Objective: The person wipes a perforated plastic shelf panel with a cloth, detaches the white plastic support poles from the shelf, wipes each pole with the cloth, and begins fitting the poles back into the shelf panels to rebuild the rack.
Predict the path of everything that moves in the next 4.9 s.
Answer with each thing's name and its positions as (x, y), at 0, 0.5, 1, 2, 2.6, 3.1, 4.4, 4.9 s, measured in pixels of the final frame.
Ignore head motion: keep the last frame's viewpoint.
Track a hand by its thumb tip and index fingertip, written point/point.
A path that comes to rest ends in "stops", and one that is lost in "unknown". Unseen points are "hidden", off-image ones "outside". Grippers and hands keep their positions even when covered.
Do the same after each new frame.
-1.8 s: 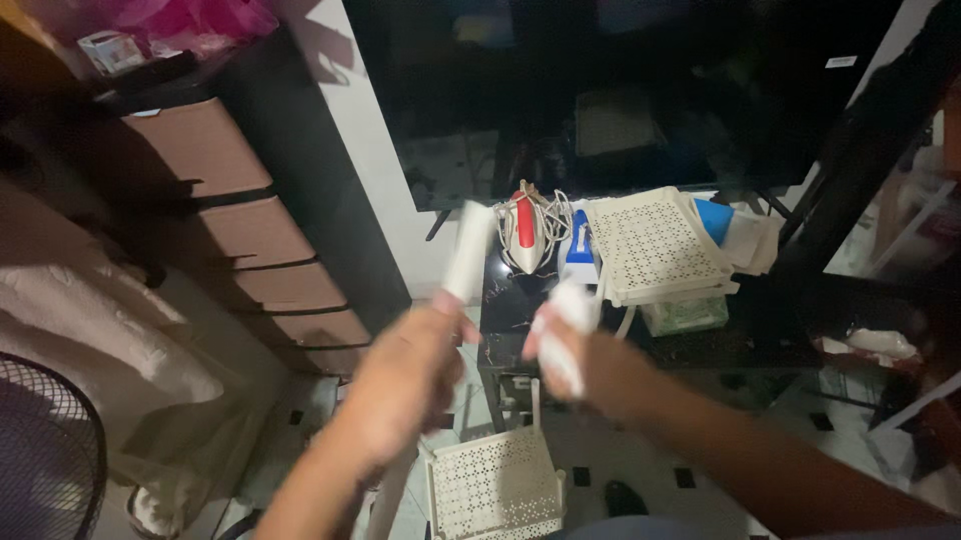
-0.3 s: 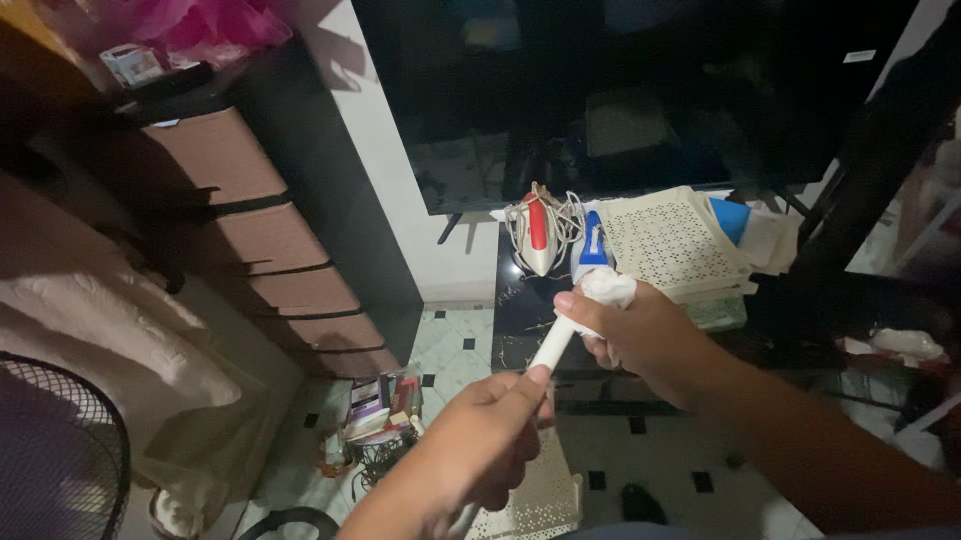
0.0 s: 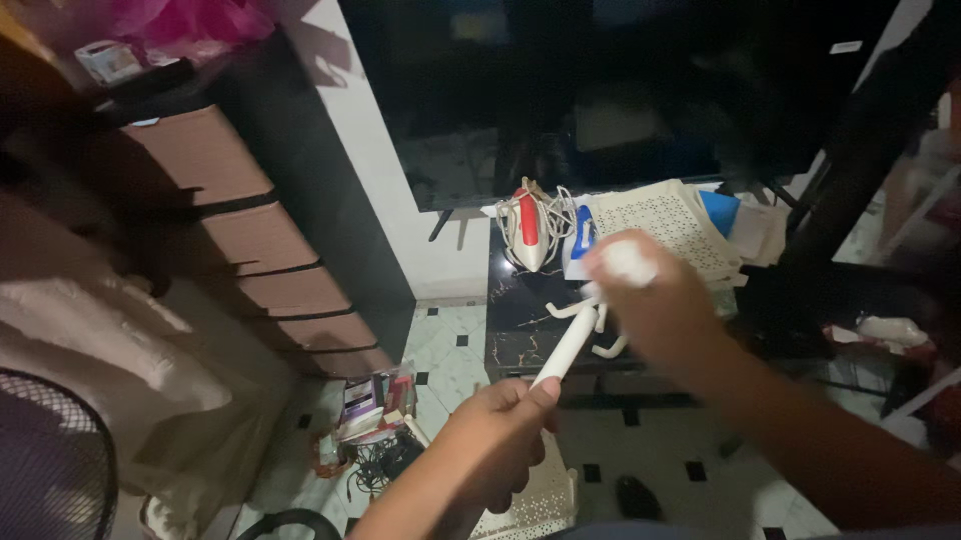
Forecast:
white plastic pole: (522, 413) (529, 401) (543, 409) (593, 393) (565, 392) (556, 378) (578, 310) (247, 280)
white wiping cloth: (625, 266) (635, 293) (641, 318) (734, 255) (681, 265) (624, 303) (612, 331) (569, 414)
left hand: (550, 379)/(546, 423) (561, 395)/(549, 418) (564, 409)/(545, 430) (589, 417)/(583, 439) (554, 397)/(526, 435) (563, 358)/(562, 402) (572, 339)/(552, 357) (210, 245)/(253, 268)
right hand: (587, 270)/(587, 271) (595, 300)/(606, 314) (597, 312)/(643, 355) (688, 245)/(706, 294) (648, 249)/(650, 300) (597, 274)/(556, 300) (555, 334)/(559, 363) (502, 408)/(522, 447)

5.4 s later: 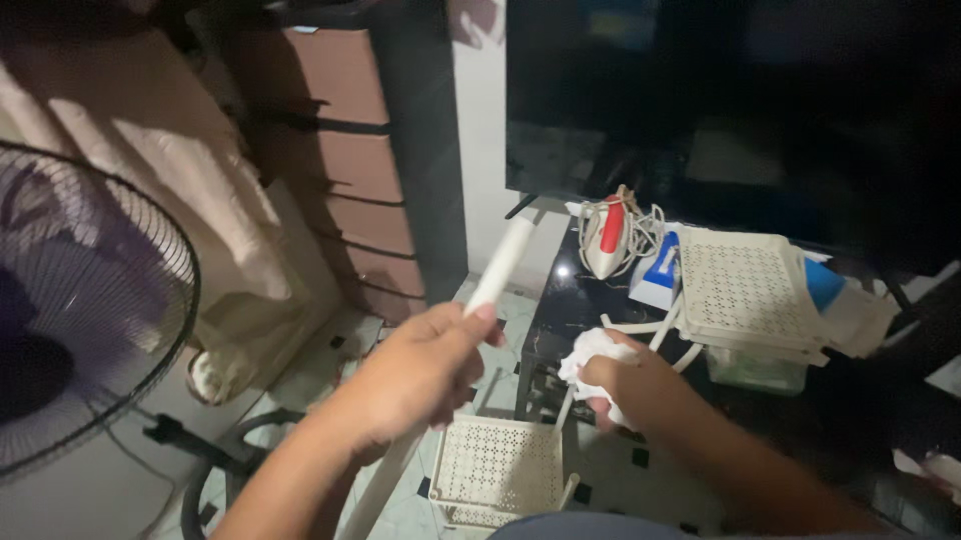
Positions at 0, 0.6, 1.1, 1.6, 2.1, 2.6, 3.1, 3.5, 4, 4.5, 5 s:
white plastic pole: (447, 368) (454, 377) (486, 395) (542, 403) (529, 374) (562, 293) (616, 317) (655, 312) (464, 387) (495, 407) (500, 396)
white wiping cloth: (596, 368) (608, 244) (580, 241) (611, 296) (589, 285) (590, 290) (687, 236) (735, 218) (710, 241) (595, 308) (629, 278)
left hand: (483, 309)/(492, 347) (500, 323)/(506, 364) (506, 340)/(521, 389) (562, 347)/(577, 397) (554, 322)/(567, 375) (540, 304)/(560, 358) (579, 347)/(585, 408) (621, 338)/(612, 403) (488, 385)/(473, 416) (516, 426)/(494, 411) (509, 427)/(486, 418)
right hand: (587, 369)/(577, 369) (613, 246)/(601, 256) (557, 267)/(553, 272) (601, 241)/(590, 266) (603, 200)/(558, 238) (599, 218)/(563, 255) (764, 131)/(697, 176) (798, 136)/(774, 160) (725, 163)/(690, 198) (559, 305)/(576, 347) (598, 277)/(612, 324)

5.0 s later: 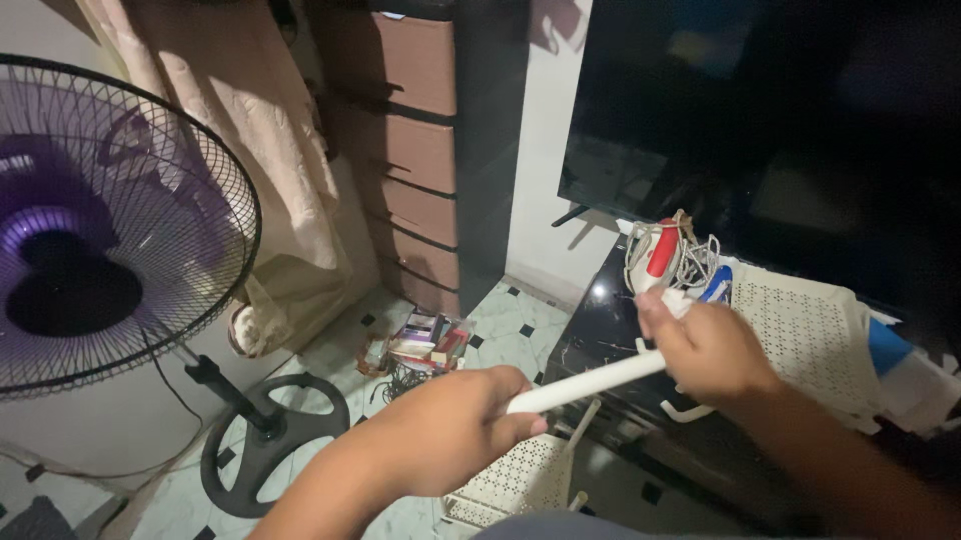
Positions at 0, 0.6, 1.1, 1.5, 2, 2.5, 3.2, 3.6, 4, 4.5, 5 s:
white plastic pole: (533, 402) (538, 345) (569, 316) (587, 354) (586, 398) (627, 383) (606, 370) (651, 394) (656, 396) (543, 404) (553, 404)
white wiping cloth: (673, 306) (643, 351) (615, 329) (601, 360) (706, 295) (717, 298) (648, 353) (716, 300) (734, 282) (698, 312) (679, 293)
left hand: (539, 433)/(515, 422) (544, 339)/(567, 343) (572, 379)/(561, 399) (584, 400)/(548, 424) (594, 424)/(565, 471) (607, 428)/(584, 471) (613, 387)/(615, 435) (657, 408)/(630, 470) (657, 433)/(636, 485) (582, 364)/(575, 411) (582, 379)/(577, 424)
right hand: (641, 301)/(649, 349) (602, 339)/(606, 368) (598, 294)/(556, 337) (612, 269)/(597, 300) (772, 208)/(739, 250) (758, 237)/(742, 252) (637, 298)/(598, 329) (767, 238)/(721, 263) (770, 225)/(728, 246) (705, 274)/(679, 288) (681, 276)/(660, 269)

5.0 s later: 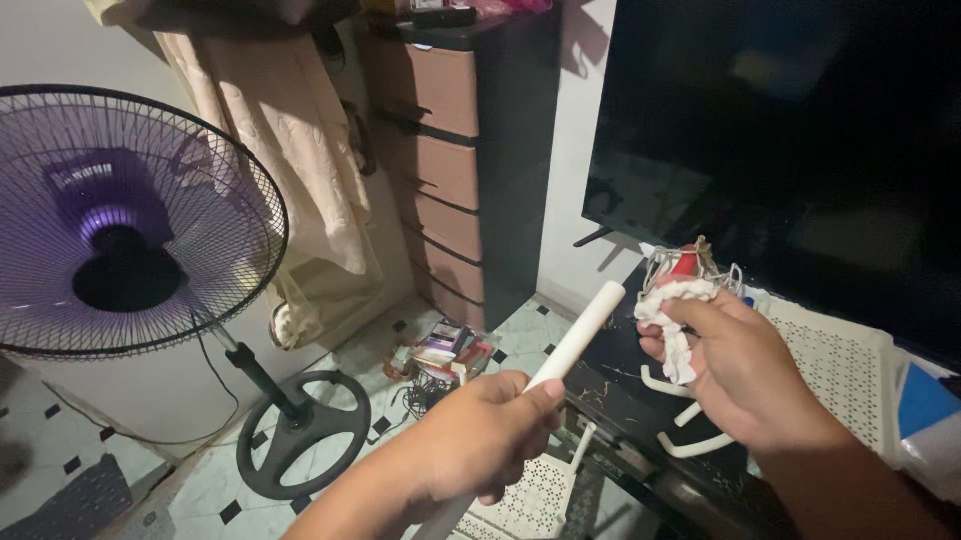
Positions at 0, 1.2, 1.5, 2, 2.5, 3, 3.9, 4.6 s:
white plastic pole: (526, 405) (589, 406) (594, 412) (549, 411) (617, 360) (607, 380) (622, 374) (578, 362)
white wiping cloth: (671, 315) (670, 295) (664, 314) (668, 334) (681, 335) (680, 331) (742, 296) (586, 415)
left hand: (555, 384)/(547, 428) (602, 394)/(596, 448) (608, 407)/(598, 458) (578, 369)/(579, 420) (592, 374)/(597, 429) (587, 388)/(583, 447) (602, 389)/(581, 454) (576, 376)/(572, 402)
right hand: (674, 298)/(656, 290) (649, 263)/(641, 299) (675, 266)/(660, 298) (688, 266)/(656, 294) (688, 235)/(670, 267) (689, 242)/(680, 270) (752, 213)/(746, 251) (601, 325)/(558, 348)

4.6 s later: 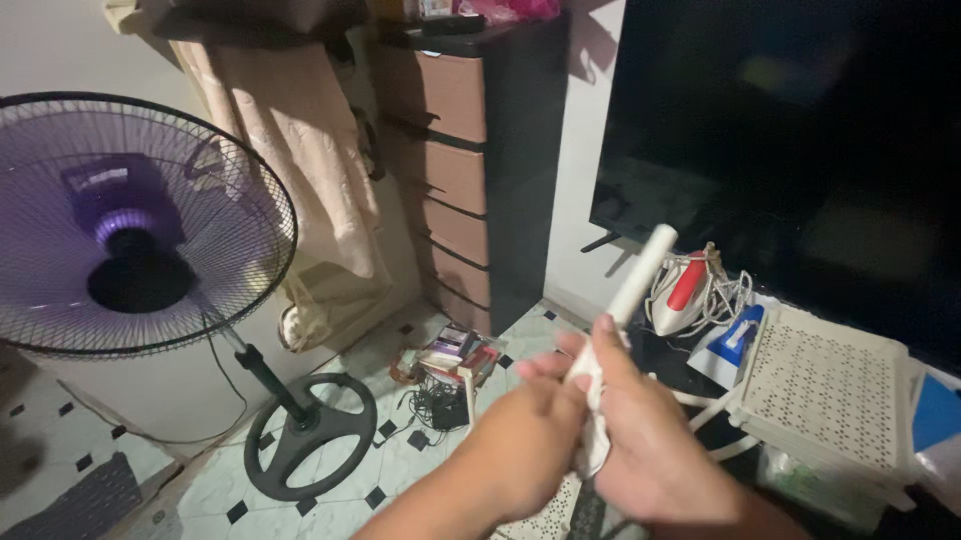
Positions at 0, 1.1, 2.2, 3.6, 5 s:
white plastic pole: (586, 366) (660, 424) (517, 346) (506, 337) (524, 325)
white wiping cloth: (593, 420) (777, 320) (562, 360) (558, 389) (563, 335)
left hand: (583, 380)/(580, 406) (657, 445)/(637, 503) (546, 368)/(539, 401) (530, 380)/(517, 400) (543, 387)/(545, 405)
right hand: (609, 329)/(566, 352) (852, 243)/(814, 286) (578, 338)/(559, 336) (573, 353)/(569, 353) (600, 317)/(563, 312)

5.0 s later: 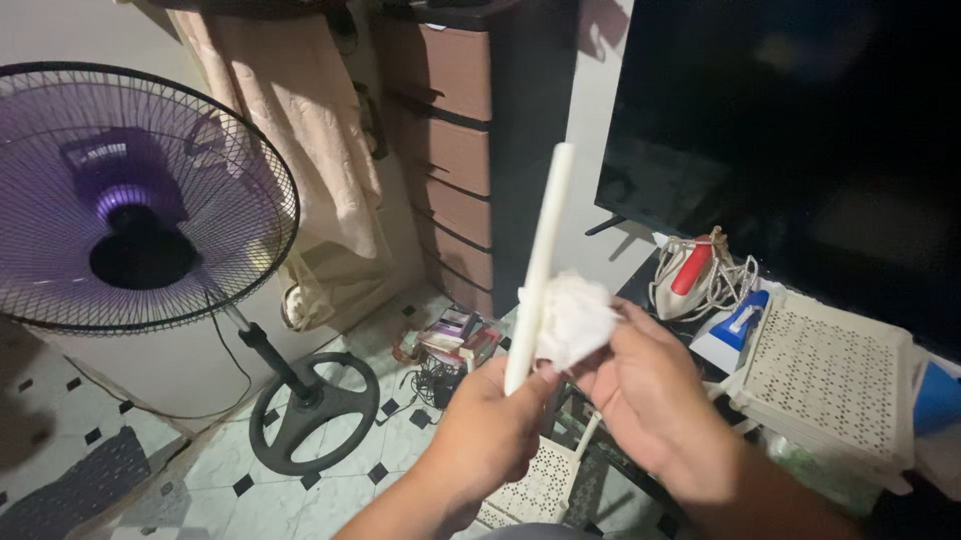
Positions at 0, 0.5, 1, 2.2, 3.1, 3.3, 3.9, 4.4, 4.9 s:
white plastic pole: (532, 307) (582, 360) (564, 378) (528, 342) (507, 367) (541, 410) (566, 318) (603, 366) (593, 374)
white wiping cloth: (571, 318) (631, 262) (622, 270) (655, 341) (584, 442) (546, 414) (557, 336) (693, 254) (727, 278)
left hand: (550, 371)/(552, 389) (584, 432)/(571, 442) (569, 429)/(555, 444) (460, 288)/(483, 304) (451, 288)/(468, 313) (518, 323)/(524, 348) (565, 378)/(556, 362) (597, 389)/(567, 380) (581, 401)/(557, 400)
right hand: (609, 301)/(571, 295) (657, 241)/(638, 242) (653, 249)/(636, 249) (667, 323)/(654, 336) (561, 449)/(557, 426) (530, 419)/(521, 395) (567, 312)/(556, 301) (728, 226)/(705, 228) (737, 259)/(726, 253)

